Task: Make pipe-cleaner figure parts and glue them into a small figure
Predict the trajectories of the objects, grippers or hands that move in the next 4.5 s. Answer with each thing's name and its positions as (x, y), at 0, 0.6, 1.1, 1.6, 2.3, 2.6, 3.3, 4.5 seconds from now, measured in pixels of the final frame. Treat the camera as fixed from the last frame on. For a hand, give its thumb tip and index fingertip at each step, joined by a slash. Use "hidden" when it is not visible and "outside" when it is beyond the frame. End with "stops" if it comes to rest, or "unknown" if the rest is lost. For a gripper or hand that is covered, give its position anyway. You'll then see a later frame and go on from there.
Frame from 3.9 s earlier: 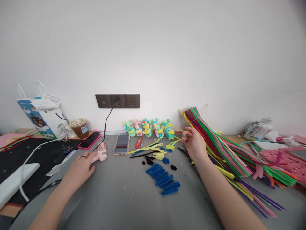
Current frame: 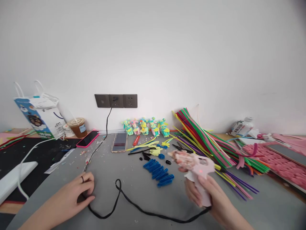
pink hot glue gun: (197, 169) (185, 164) (192, 162) (177, 164) (174, 168) (182, 164) (196, 164) (191, 167)
translucent glue stick: hidden hidden (118, 130) (121, 126) (129, 116) (115, 133) (109, 132) (105, 137)
left hand: (92, 194)/(83, 202) (121, 133)/(120, 129) (114, 134)/(112, 130) unknown
right hand: (197, 173)/(184, 175) (185, 173)/(173, 174) (190, 167)/(179, 168) (180, 171)/(171, 175) (178, 173)/(173, 186) (185, 167)/(173, 170) (194, 165)/(185, 161) (191, 169)/(179, 167)

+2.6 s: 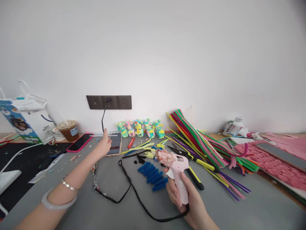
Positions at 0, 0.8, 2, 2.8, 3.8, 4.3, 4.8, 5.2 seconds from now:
pink hot glue gun: (176, 167) (190, 167) (185, 170) (188, 170) (154, 160) (83, 174) stops
translucent glue stick: (108, 136) (103, 135) (97, 140) stops
long yellow pipe cleaner: hidden hidden hidden hidden hidden (140, 146) (142, 146) (147, 143)
left hand: (109, 142)/(107, 129) (95, 137)/(98, 134) (138, 159)/(142, 161) (151, 153)/(150, 155) (134, 219)/(138, 196) unknown
right hand: (179, 170)/(167, 174) (189, 168)/(179, 164) (185, 172)/(174, 170) (187, 173)/(176, 170) (151, 174)/(145, 179) (85, 186)/(88, 166) (154, 137)/(152, 140) (157, 138)/(155, 141)

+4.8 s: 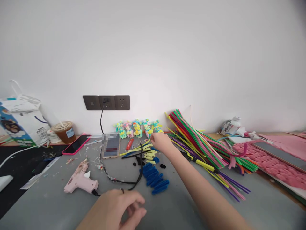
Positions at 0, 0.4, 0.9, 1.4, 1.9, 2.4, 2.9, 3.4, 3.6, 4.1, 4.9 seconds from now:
long yellow pipe cleaner: (141, 147) (146, 144) (154, 133) (154, 140) (154, 151) (160, 148) (157, 156) (163, 145) (160, 147) (155, 146) (153, 149)
short yellow pipe-cleaner piece: hidden hidden hidden hidden hidden hidden (150, 152) (151, 146) (149, 145) (149, 144) (150, 147)
left hand: (142, 207)/(146, 207) (138, 146)/(140, 142) (157, 136)/(158, 134) (156, 142)/(158, 149) (157, 150)/(157, 152) (139, 147)/(139, 146) (146, 152)/(149, 154) (151, 145)/(152, 147) stops
right hand: (153, 138)/(152, 141) (156, 139)/(154, 142) (161, 130)/(159, 131) (158, 136)/(158, 137) (160, 137)/(159, 139) (158, 145)/(161, 148) (154, 162)/(156, 162) (156, 147)/(159, 152) (154, 146)/(157, 151) (155, 144)/(157, 148) (153, 148)/(155, 150)

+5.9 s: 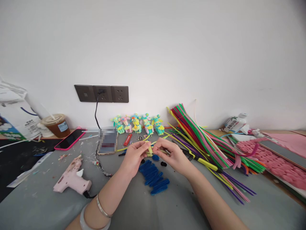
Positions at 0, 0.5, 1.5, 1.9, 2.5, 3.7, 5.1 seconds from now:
long yellow pipe cleaner: (153, 146) (152, 150) (161, 138) (168, 138) (162, 139) (167, 142) (163, 143)
short yellow pipe-cleaner piece: (150, 149) (151, 151) (145, 137) (154, 144) (159, 153) (155, 147) (147, 145)
left hand: (151, 142)/(151, 145) (154, 144)/(153, 147) (149, 140)/(148, 146) (158, 146)/(154, 156) (161, 154)/(156, 165) (152, 148)/(155, 148) (154, 146)/(149, 143)
right hand: (154, 150)/(154, 153) (155, 151)/(156, 155) (171, 138)/(165, 134) (159, 145)/(159, 147) (160, 147)/(162, 145) (159, 144)/(160, 146) (156, 147)/(157, 148)

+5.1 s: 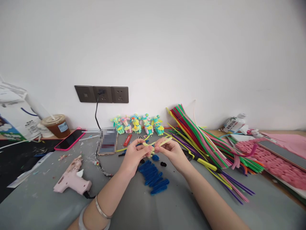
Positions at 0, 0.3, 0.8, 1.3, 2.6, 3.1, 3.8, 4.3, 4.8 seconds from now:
long yellow pipe cleaner: (163, 143) (163, 144) (160, 145) (158, 145) (157, 146) (159, 142) (157, 143) (157, 149) (157, 147)
short yellow pipe-cleaner piece: (147, 146) (148, 143) (150, 144) (151, 149) (153, 153) (153, 148) (153, 147) (150, 145) (149, 144)
left hand: (153, 146)/(149, 144) (153, 144)/(148, 147) (154, 148)/(150, 149) (158, 155)/(151, 154) (156, 154)/(152, 153) (156, 151)/(155, 151) (155, 146)/(153, 146) (153, 145)/(155, 148) (153, 145)/(152, 147)

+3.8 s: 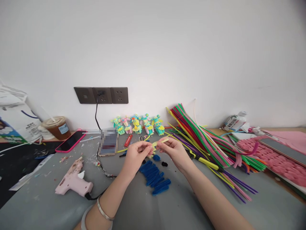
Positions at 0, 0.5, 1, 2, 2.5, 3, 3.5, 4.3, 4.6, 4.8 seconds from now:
long yellow pipe cleaner: (158, 143) (158, 149) (158, 147) (157, 151) (155, 153) (152, 152) (152, 150) (152, 152) (152, 148) (153, 147)
short yellow pipe-cleaner piece: (153, 147) (151, 145) (150, 145) (156, 154) (154, 154) (151, 153) (151, 151) (151, 152) (151, 148) (151, 147)
left hand: (155, 146)/(153, 147) (154, 145)/(155, 148) (154, 145)/(153, 147) (160, 159)/(158, 162) (157, 157)/(155, 162) (152, 151)/(152, 156) (152, 150)/(154, 153) (150, 151)/(152, 152) (146, 153)/(151, 150) (146, 155)/(150, 151)
right hand: (157, 142)/(158, 145) (155, 148)/(155, 151) (156, 148)/(154, 151) (158, 153)/(161, 153) (156, 151)/(157, 151) (154, 151)/(155, 150) (154, 152)/(156, 151) (152, 153)/(153, 153) (155, 149)/(158, 150) (156, 148)/(160, 149)

